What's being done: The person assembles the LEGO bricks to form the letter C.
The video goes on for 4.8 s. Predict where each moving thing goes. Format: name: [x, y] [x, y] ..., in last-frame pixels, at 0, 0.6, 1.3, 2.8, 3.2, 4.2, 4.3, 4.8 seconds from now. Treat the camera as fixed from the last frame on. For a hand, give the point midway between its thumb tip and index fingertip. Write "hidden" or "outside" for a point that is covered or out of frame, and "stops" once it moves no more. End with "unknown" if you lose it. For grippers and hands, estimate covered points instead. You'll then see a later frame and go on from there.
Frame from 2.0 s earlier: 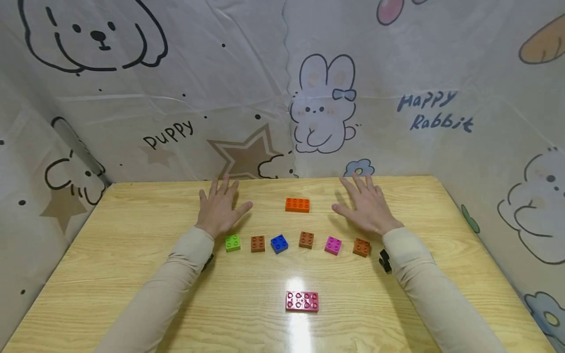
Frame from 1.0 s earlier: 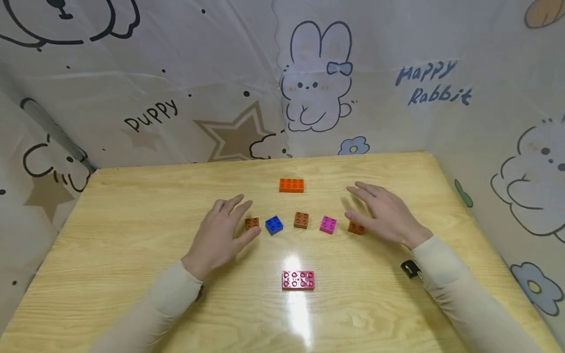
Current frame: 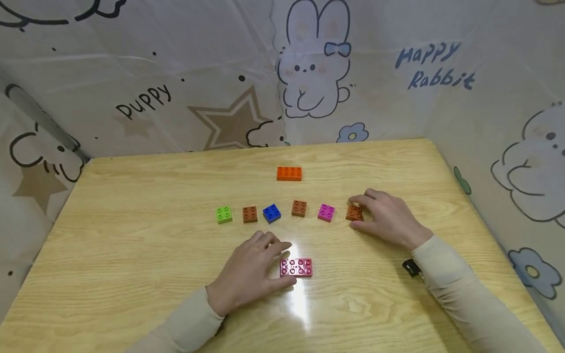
brown 2x2 brick: [354, 213] [355, 213] [351, 217] [330, 242] [328, 244] [315, 263] stops
right hand: [348, 212] [349, 212] [345, 217] [325, 240] [322, 244] [309, 261] stops

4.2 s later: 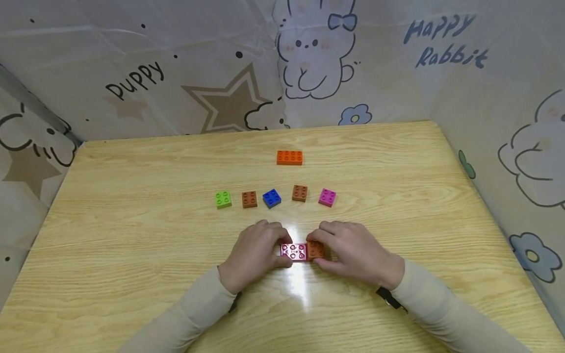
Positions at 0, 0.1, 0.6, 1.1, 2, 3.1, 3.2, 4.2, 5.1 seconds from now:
left hand: [291, 253] [291, 253] [291, 253] [291, 253] [290, 252] [262, 223] [258, 220] [236, 201] [229, 196]

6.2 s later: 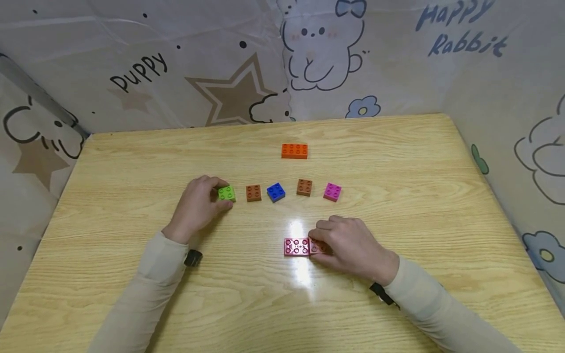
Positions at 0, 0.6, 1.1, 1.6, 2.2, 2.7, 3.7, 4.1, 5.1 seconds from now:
lime green 2x2 brick: [226, 194] [237, 204] [249, 213] [260, 223] [273, 233] [279, 238] [285, 242] stops
left hand: [231, 195] [242, 204] [254, 213] [265, 224] [277, 234] [284, 239] [288, 245] stops

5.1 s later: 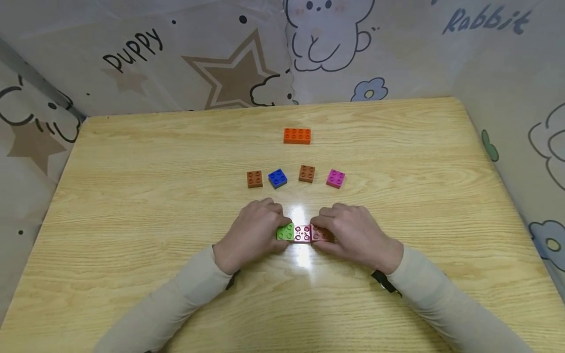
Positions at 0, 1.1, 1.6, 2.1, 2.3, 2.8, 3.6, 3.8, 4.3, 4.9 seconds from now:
brown 2x2 brick: [255, 179] [255, 179] [255, 179] [255, 179] [255, 179] [255, 179] [255, 179] [254, 181] [259, 186] [267, 194]
left hand: [290, 234] [288, 233] [289, 224] [263, 185] [261, 182] [259, 179] [257, 181] [257, 182] [262, 188] [270, 197]

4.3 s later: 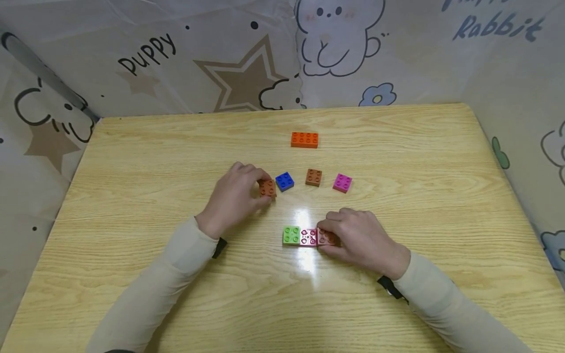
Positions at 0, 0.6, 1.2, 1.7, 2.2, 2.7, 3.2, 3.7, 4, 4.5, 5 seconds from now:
brown 2x2 brick: [267, 188] [275, 196] [280, 204] [283, 209] [286, 215] [288, 221] [291, 227] stops
left hand: [270, 190] [277, 200] [281, 207] [285, 213] [288, 219] [290, 224] [293, 230] stops
right hand: [318, 237] [318, 238] [318, 238] [318, 238] [318, 238] [318, 237] [318, 237] [318, 237] [319, 238] [319, 237] [303, 234]

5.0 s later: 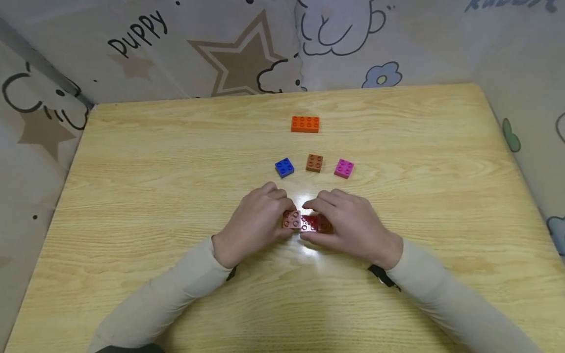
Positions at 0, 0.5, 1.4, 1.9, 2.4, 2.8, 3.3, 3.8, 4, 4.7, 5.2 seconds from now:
left hand: [294, 222] [295, 223] [293, 223] [294, 224] [295, 224] [295, 224] [288, 187] [285, 167] [285, 166] [286, 169] [284, 171]
right hand: [303, 222] [295, 220] [297, 221] [315, 224] stops

